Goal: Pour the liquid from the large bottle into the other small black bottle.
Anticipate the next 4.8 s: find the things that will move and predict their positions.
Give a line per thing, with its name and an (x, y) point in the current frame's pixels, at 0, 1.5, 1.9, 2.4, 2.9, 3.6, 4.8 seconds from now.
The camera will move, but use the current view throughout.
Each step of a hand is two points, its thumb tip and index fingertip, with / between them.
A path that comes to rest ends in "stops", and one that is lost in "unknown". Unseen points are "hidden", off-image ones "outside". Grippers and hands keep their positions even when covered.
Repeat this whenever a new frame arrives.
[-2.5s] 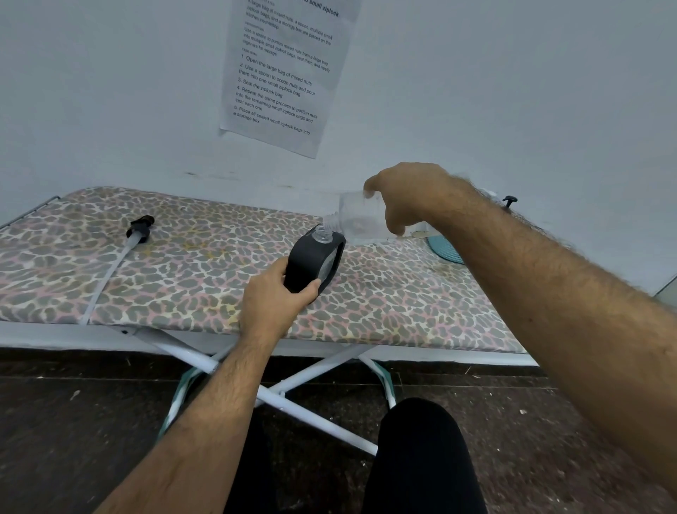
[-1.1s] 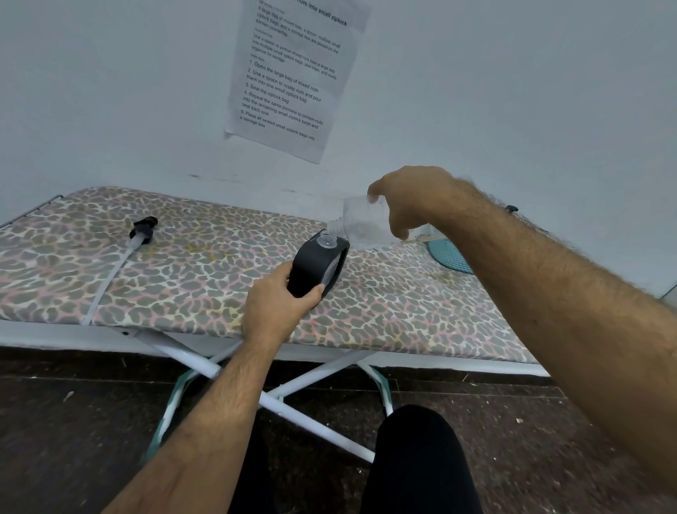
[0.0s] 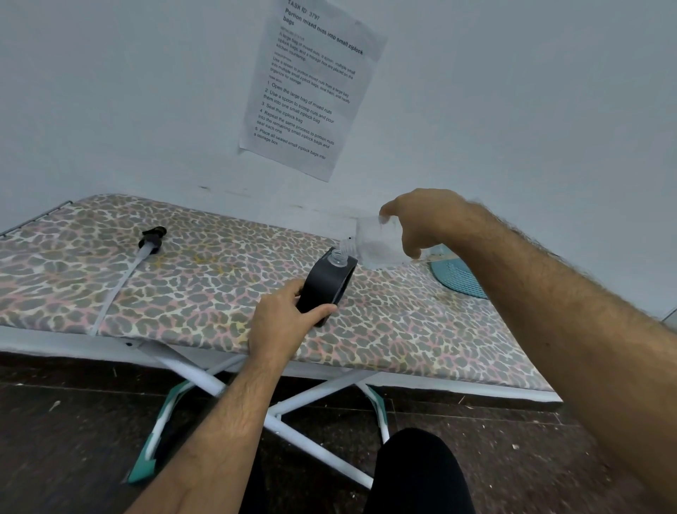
large clear plastic bottle: (402, 237) (401, 232) (401, 231) (401, 228) (400, 226) (398, 222) (391, 210)
right hand: (414, 254)/(383, 217) (416, 248)/(383, 215) (417, 248)/(385, 216) (417, 246)/(386, 216) (416, 245)/(384, 215) (417, 241)/(385, 215) (409, 224)/(374, 204)

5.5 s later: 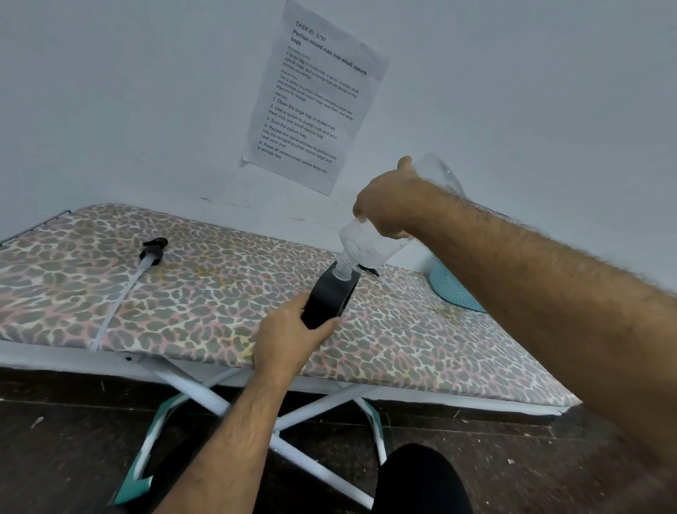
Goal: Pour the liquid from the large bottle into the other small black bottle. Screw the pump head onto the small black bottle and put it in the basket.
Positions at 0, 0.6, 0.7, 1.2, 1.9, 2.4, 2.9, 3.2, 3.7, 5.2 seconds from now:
large clear plastic bottle: (394, 216) (386, 209) (385, 207) (381, 205) (383, 207) (397, 218) (406, 248) (407, 270) (424, 286) (483, 301)
right hand: (400, 216)/(364, 211) (379, 204)/(356, 208) (376, 204)/(355, 208) (369, 205)/(350, 208) (371, 206)/(353, 210) (393, 211)/(364, 214) (416, 255)/(380, 227) (409, 286)/(390, 245) (411, 290)/(435, 257) (463, 309)/(504, 291)

